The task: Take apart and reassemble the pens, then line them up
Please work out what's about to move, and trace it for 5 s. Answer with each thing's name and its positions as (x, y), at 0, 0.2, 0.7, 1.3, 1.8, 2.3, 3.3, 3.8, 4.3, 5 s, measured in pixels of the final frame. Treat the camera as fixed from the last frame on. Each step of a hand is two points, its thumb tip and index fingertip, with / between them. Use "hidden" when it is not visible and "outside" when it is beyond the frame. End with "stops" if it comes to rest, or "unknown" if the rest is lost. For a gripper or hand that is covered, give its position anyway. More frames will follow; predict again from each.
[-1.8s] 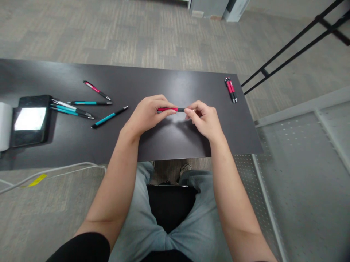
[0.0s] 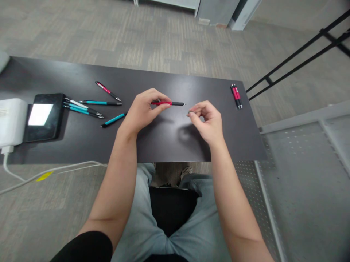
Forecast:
red pen with black grip: (167, 103) (170, 106) (172, 108) (173, 109) (177, 109) (178, 109) (177, 106) (207, 101) (235, 99) (232, 96)
left hand: (171, 106)/(169, 105) (175, 109)/(173, 108) (176, 111)/(175, 110) (178, 112)/(176, 111) (180, 114)/(177, 109) (181, 111)/(177, 113) (181, 108)/(178, 108) (174, 102)/(172, 94) (170, 100)/(170, 102) (171, 101)/(171, 102)
right hand: (183, 113)/(188, 113) (190, 110)/(194, 109) (188, 112)/(190, 110) (189, 107)/(190, 116) (192, 103)/(194, 117) (194, 103)/(195, 116) (187, 106)/(192, 106) (217, 106)/(222, 109) (243, 103)/(246, 105) (235, 105)/(234, 106)

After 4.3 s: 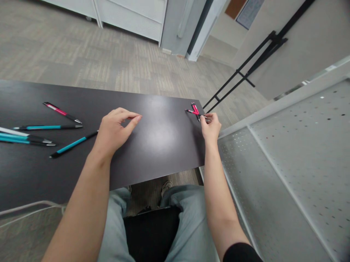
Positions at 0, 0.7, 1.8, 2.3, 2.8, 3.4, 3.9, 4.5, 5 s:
red pen with black grip: (61, 112) (61, 112) (61, 112) (61, 112) (67, 101) (183, 124) (172, 135) (171, 124) (169, 126)
left hand: (140, 118)/(140, 120) (141, 119)/(141, 120) (144, 124)/(146, 125) unknown
right hand: (201, 117)/(204, 118) (197, 118)/(197, 119) (190, 112)/(193, 116) (78, 116)/(84, 120) (86, 106)/(86, 105) (183, 110)/(186, 111) (165, 124)/(167, 135) (166, 119)/(163, 125) (159, 122)/(162, 122)

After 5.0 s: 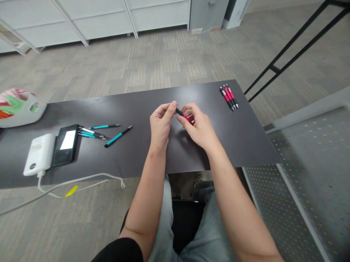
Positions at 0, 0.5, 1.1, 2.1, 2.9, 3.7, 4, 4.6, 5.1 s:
red pen with black grip: (187, 119) (185, 118) (189, 117) (174, 117) (178, 119) (181, 120) (183, 120) (195, 118) (192, 119)
black pen grip section: hidden hidden hidden hidden hidden (165, 108) (160, 106) (161, 117) (161, 119)
white ink refill: hidden hidden hidden hidden hidden hidden (171, 113) (182, 112) (179, 113)
left hand: (177, 99)/(175, 107) (162, 99)/(161, 102) (159, 123)/(158, 120) (175, 99)/(171, 108) (177, 102)/(174, 110) (172, 98)/(169, 109) (159, 94)/(160, 102) (167, 118)/(164, 117) (172, 109)/(168, 107)
right hand: (174, 116)/(180, 114) (176, 118)/(178, 116) (179, 118)/(183, 119) (169, 113)/(169, 119) (166, 116)/(174, 116) (169, 118)/(175, 116) (172, 116)/(174, 120) (182, 114)/(184, 118) (179, 116)/(182, 121)

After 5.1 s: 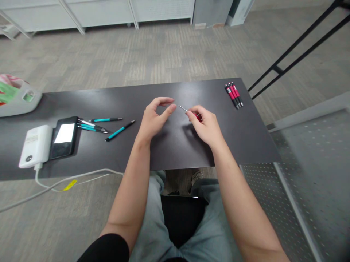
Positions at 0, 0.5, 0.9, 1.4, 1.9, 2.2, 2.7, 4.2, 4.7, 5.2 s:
white ink refill: (184, 109) (185, 110) (188, 110) (189, 110) (187, 111) (186, 110) (180, 111) (179, 120) stops
small pen spring: (180, 106) (166, 100) (169, 108) (173, 116) stops
left hand: (178, 105)/(174, 103) (167, 94)/(165, 99) (173, 117)/(177, 113) (163, 122)/(170, 113) (168, 122)/(171, 113) (169, 122)/(172, 113) (178, 114)/(177, 109) (183, 124)/(180, 110) (179, 120)/(177, 110) (174, 115)/(175, 110)
right hand: (185, 112)/(187, 117) (187, 113)/(188, 117) (189, 112)/(190, 117) (190, 113)/(191, 117) (188, 113)/(190, 117) (188, 113)/(190, 117) (183, 113)/(185, 118) (195, 114)/(191, 112) (190, 119)/(191, 118) (193, 114)/(193, 115)

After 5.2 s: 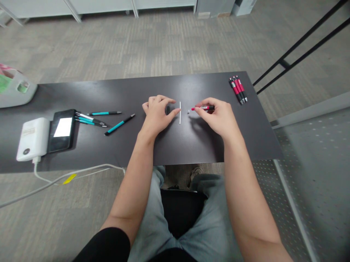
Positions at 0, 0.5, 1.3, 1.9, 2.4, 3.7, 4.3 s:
red pen with black grip: (202, 108) (201, 108) (200, 112) (207, 100) (202, 102) (194, 108) (201, 101)
small white clicker piece: (188, 112) (188, 112) (187, 106) (185, 101) (186, 97) hidden hidden
left hand: (176, 110)/(176, 104) (169, 104)/(170, 101) (187, 112)/(188, 105) (187, 103)/(186, 102) (191, 99)/(183, 96) (194, 106)/(186, 99) (184, 118)/(177, 120)
right hand: (195, 109)/(195, 109) (198, 115)/(194, 110) (200, 110)/(205, 111) (203, 100)/(206, 102) (195, 109)/(200, 104) (191, 113)/(193, 110) (195, 106)/(200, 103)

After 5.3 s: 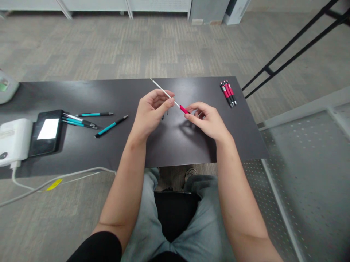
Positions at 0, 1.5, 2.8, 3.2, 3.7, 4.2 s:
white ink refill: (166, 93) (178, 96) (173, 103) (173, 103) stops
small pen spring: (167, 113) hidden (165, 95) (164, 95) (164, 95) (169, 101)
left hand: (180, 97)/(171, 98) (180, 103)/(175, 103) (169, 92)/(163, 93) (167, 92)/(162, 93) (166, 92)/(161, 93) (174, 99)/(166, 99)

